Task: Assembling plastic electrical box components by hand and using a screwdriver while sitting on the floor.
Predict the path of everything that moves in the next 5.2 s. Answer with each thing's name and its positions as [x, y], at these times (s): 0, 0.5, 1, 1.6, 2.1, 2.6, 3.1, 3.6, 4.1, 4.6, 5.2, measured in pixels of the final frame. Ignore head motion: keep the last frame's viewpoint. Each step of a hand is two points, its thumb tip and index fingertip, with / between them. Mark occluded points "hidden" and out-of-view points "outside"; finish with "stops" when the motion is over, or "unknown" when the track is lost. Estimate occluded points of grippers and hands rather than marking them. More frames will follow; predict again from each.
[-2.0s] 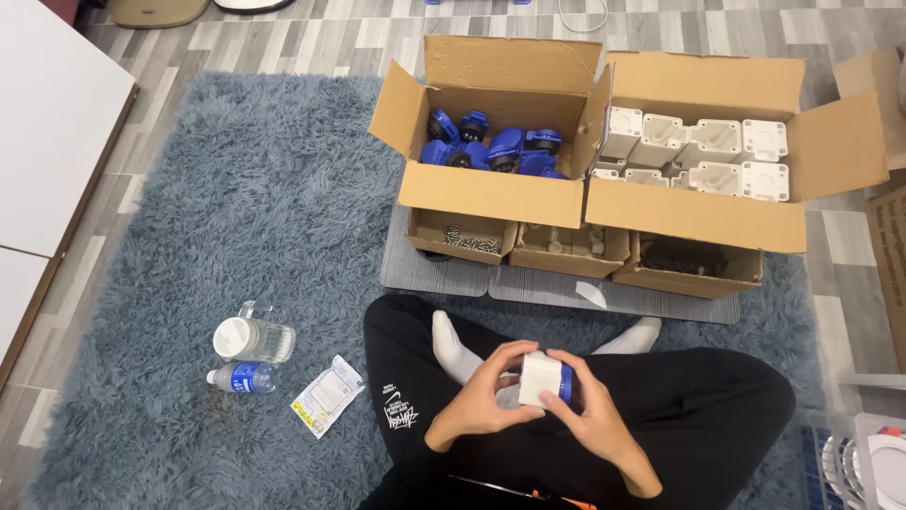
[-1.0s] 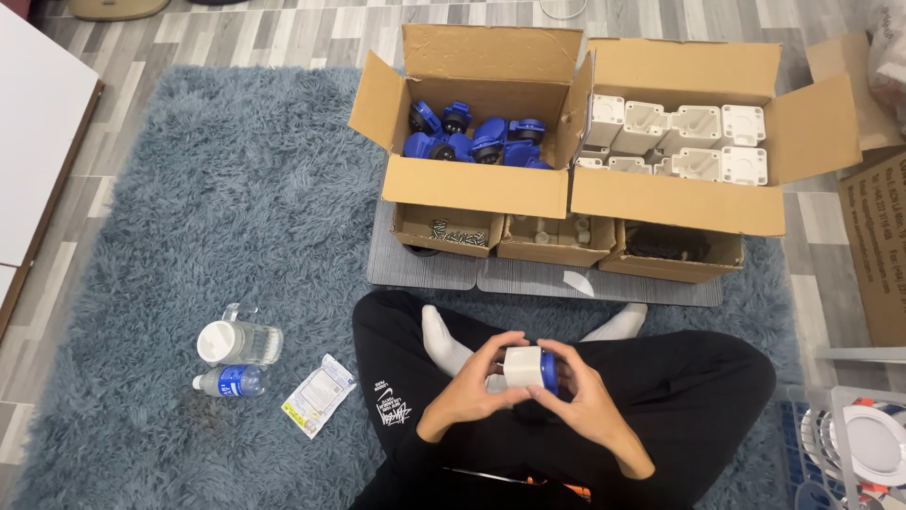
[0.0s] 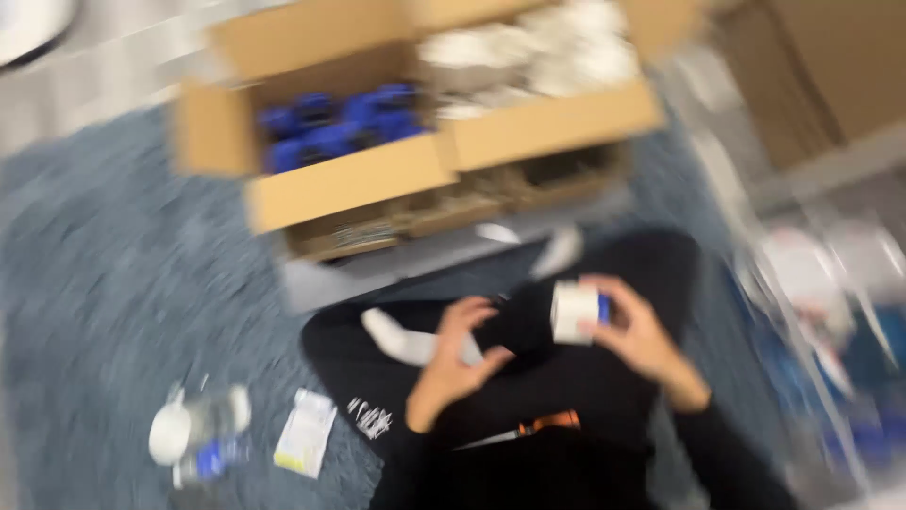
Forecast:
assembled white and blue socket box: [580, 312] outside [835, 437] hidden hidden hidden hidden hidden hidden hidden hidden
blue socket with flip lid: hidden hidden hidden hidden hidden [317, 134] [340, 288] [403, 313] [405, 305] [410, 292] [412, 283]
black rubber gasket: hidden hidden hidden hidden hidden hidden hidden hidden hidden [525, 236] [458, 317]
left hand: [508, 352]/[494, 308] [483, 340]/[481, 319] [486, 349]/[485, 330] [472, 343]/[472, 318] [333, 148]/[314, 122] [325, 143]/[318, 112] [346, 320]/[347, 252] [425, 327]/[405, 289] [424, 321]/[403, 285] [429, 306]/[402, 281] [427, 327]/[406, 301]
right hand: [579, 333]/[582, 290] outside [838, 458]/[816, 415] [805, 400]/[808, 391] [659, 276]/[660, 259] [510, 212]/[501, 209] [482, 192]/[498, 188] [513, 199]/[513, 179] [509, 204]/[505, 194] [541, 230]/[543, 210] [471, 310]/[471, 305]

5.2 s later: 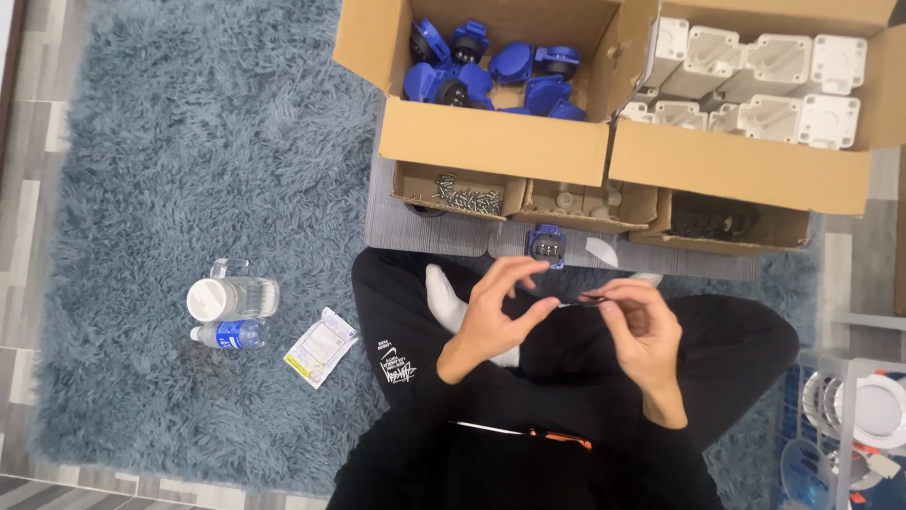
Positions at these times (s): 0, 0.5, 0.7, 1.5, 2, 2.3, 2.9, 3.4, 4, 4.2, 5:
blue socket with flip lid: [546, 246] [546, 246] [546, 246] [552, 249] [552, 251] [551, 252] [548, 255] [549, 261] [559, 296] [556, 306] [510, 301]
black rubber gasket: [586, 300] [562, 296] [559, 277] [553, 247] [553, 249] [551, 251] [548, 253] [549, 260] [559, 299] [556, 309] hidden
left hand: [558, 301]/[549, 267] [545, 296]/[550, 291] [542, 279]/[549, 278] [534, 255]/[545, 251] [536, 255]/[544, 251] [535, 259]/[538, 258] [550, 283]/[530, 259] [549, 281]/[531, 246] [553, 313]/[543, 279] [554, 323]/[541, 289] [491, 292]/[492, 298]
right hand: [605, 299]/[607, 294] [578, 298]/[582, 296] [572, 285]/[576, 284] [569, 258]/[567, 254] [567, 260]/[564, 254] [567, 268]/[561, 261] [571, 272]/[560, 266] [570, 281]/[568, 276] [582, 289]/[580, 286] [577, 295]/[578, 294] [795, 110]/[808, 106]

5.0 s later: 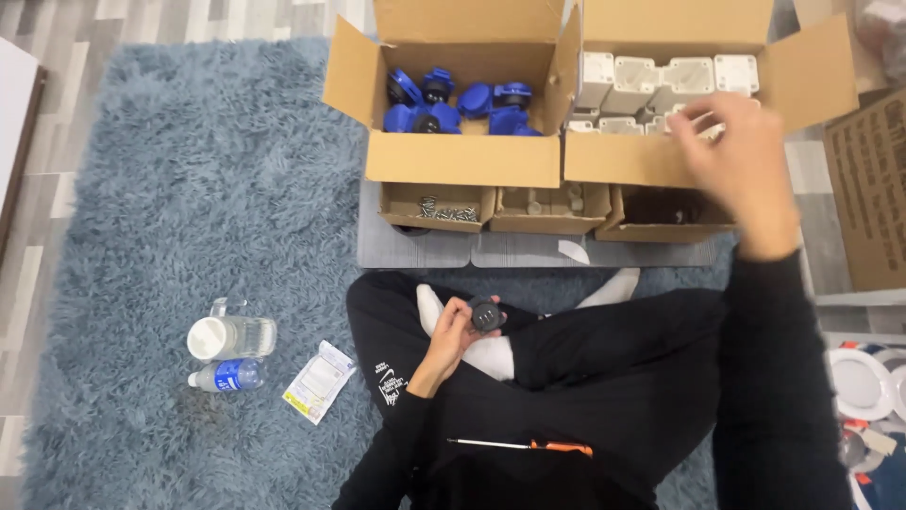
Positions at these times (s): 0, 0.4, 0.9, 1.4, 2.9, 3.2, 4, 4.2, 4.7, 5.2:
blue socket with flip lid: [486, 316] [495, 319] [492, 317] [477, 311] [517, 338] [494, 338] [480, 323] stops
white plastic housing: [689, 122] [690, 109] [711, 89] [629, 264] [495, 347] [495, 326] [497, 320] stops
small white threaded plug: hidden hidden hidden hidden hidden hidden hidden hidden [550, 211] [520, 314]
left hand: [467, 309]/[468, 314] [482, 320]/[477, 321] [481, 322]/[477, 312] [468, 315]/[474, 290] [527, 367]/[524, 322] [510, 350]/[503, 303] [501, 330]/[492, 301] [502, 331]/[493, 301] [500, 327]/[492, 299] [497, 323]/[491, 298]
right hand: [679, 122]/[687, 118] [649, 114]/[694, 120] [732, 91]/[733, 86] [664, 273]/[659, 260] [512, 363]/[520, 310] [503, 363]/[491, 319] [514, 193]/[530, 217] [501, 192]/[528, 216] [554, 223]/[547, 211] [518, 323]/[521, 312]

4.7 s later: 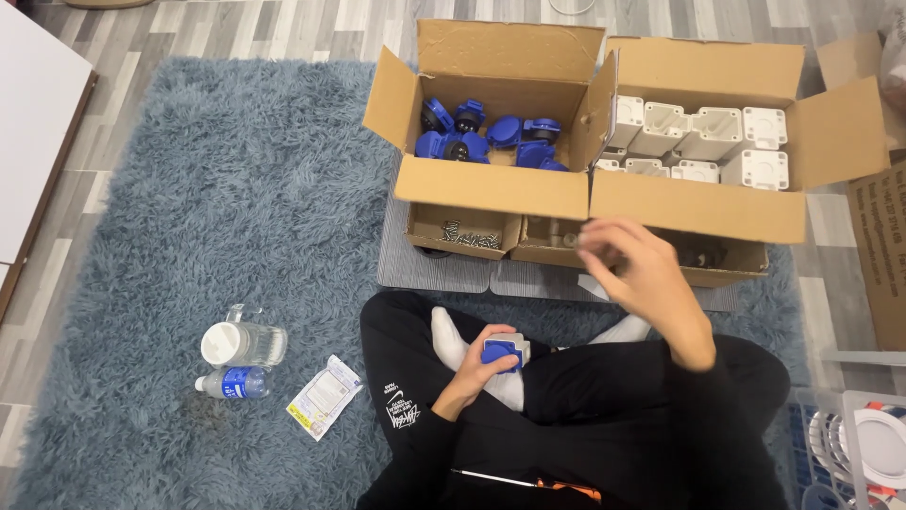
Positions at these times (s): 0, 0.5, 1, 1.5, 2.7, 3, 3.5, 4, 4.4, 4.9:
blue socket with flip lid: [500, 353] [499, 351] [502, 353] [505, 354] [538, 380] [538, 368] [538, 357] [532, 280] [542, 273] [549, 274]
white plastic housing: [517, 348] [515, 347] [514, 344] [517, 346] [538, 361] [536, 347] [536, 339] [523, 288] [536, 280] [543, 282]
small white threaded plug: [582, 244] [541, 347] [533, 353] [533, 352] hidden hidden hidden hidden hidden hidden
left hand: [519, 359]/[513, 331] [517, 354]/[511, 330] [514, 361]/[513, 331] [517, 362]/[515, 332] [530, 390]/[549, 346] [541, 382]/[548, 336] [546, 378]/[548, 332] [552, 304]/[518, 262] [562, 295]/[521, 253] [520, 327]/[503, 300]
right hand: [584, 256]/[579, 244] [538, 356]/[542, 344] [533, 365]/[526, 350] [534, 364]/[532, 350] [553, 332]/[540, 370] [559, 341]/[539, 356] [559, 334]/[535, 365] [541, 342]/[527, 362] [528, 361]/[525, 373] [537, 486]/[533, 482]

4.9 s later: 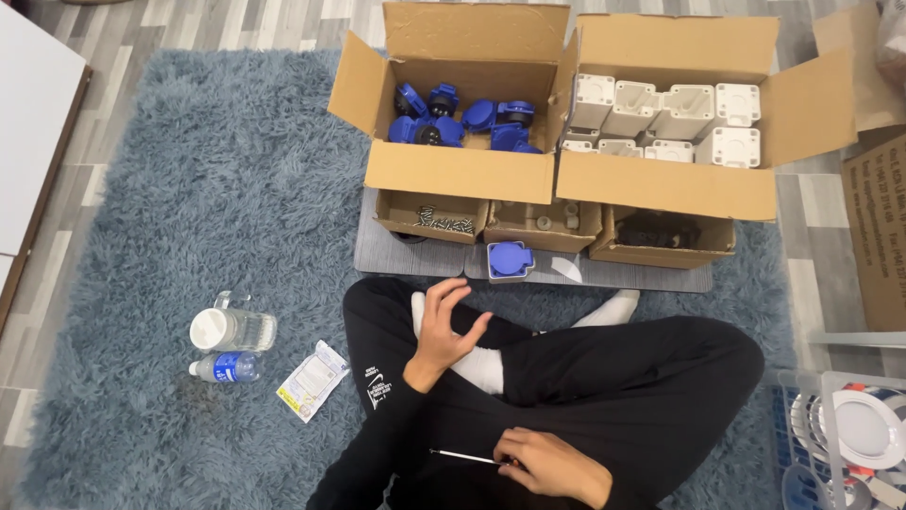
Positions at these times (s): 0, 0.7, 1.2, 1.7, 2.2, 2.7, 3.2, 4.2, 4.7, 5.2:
orange-handled screwdriver: [505, 462] [553, 395] [548, 244] [511, 222] [563, 237] [581, 305] [582, 323] [586, 209] [549, 202] [548, 195]
small metal screw: hidden hidden hidden hidden [458, 227] [458, 314] [471, 329] [518, 254] [509, 252] [516, 259]
left hand: [487, 315]/[469, 288] [469, 312]/[461, 303] [469, 313]/[463, 306] [472, 314]/[466, 309] [462, 306]/[455, 289] [473, 326]/[472, 306] [477, 333]/[481, 318] [524, 279]/[510, 252] stops
right hand: [505, 470]/[503, 465] [581, 410]/[574, 386] [575, 257]/[601, 237] [527, 230]/[545, 212] [600, 243]/[632, 234] [631, 313]/[666, 285] [625, 332]/[655, 302] [607, 184]/[648, 137] [560, 193]/[567, 132] [533, 182]/[543, 129]

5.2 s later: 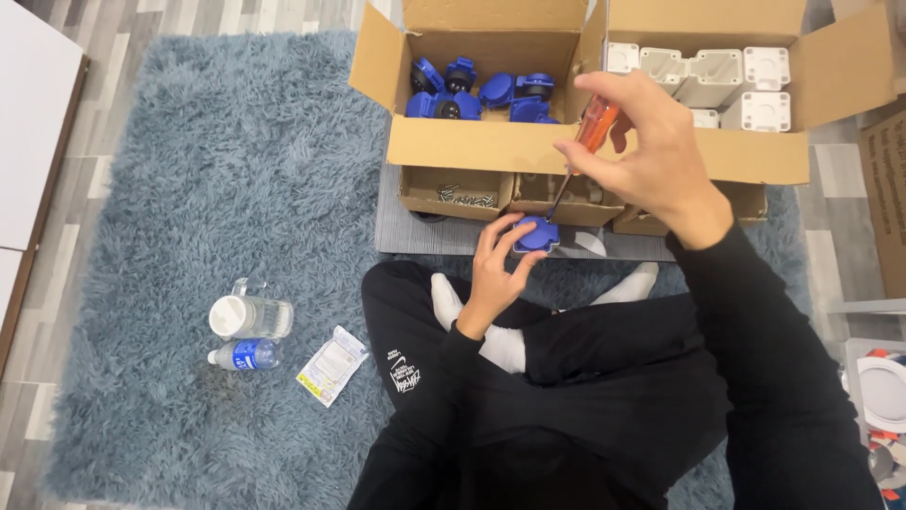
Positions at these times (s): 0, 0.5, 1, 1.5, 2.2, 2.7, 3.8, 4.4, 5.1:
orange-handled screwdriver: [580, 153] [575, 161] [576, 163] [574, 168] stops
right hand: [565, 140]/[580, 80] [600, 160]/[569, 94] [548, 142]/[574, 85] [587, 159]/[562, 87] [595, 164]/[553, 100] [551, 149]/[565, 105] [550, 171]/[546, 111] [547, 152]/[566, 106] [573, 169]/[557, 105]

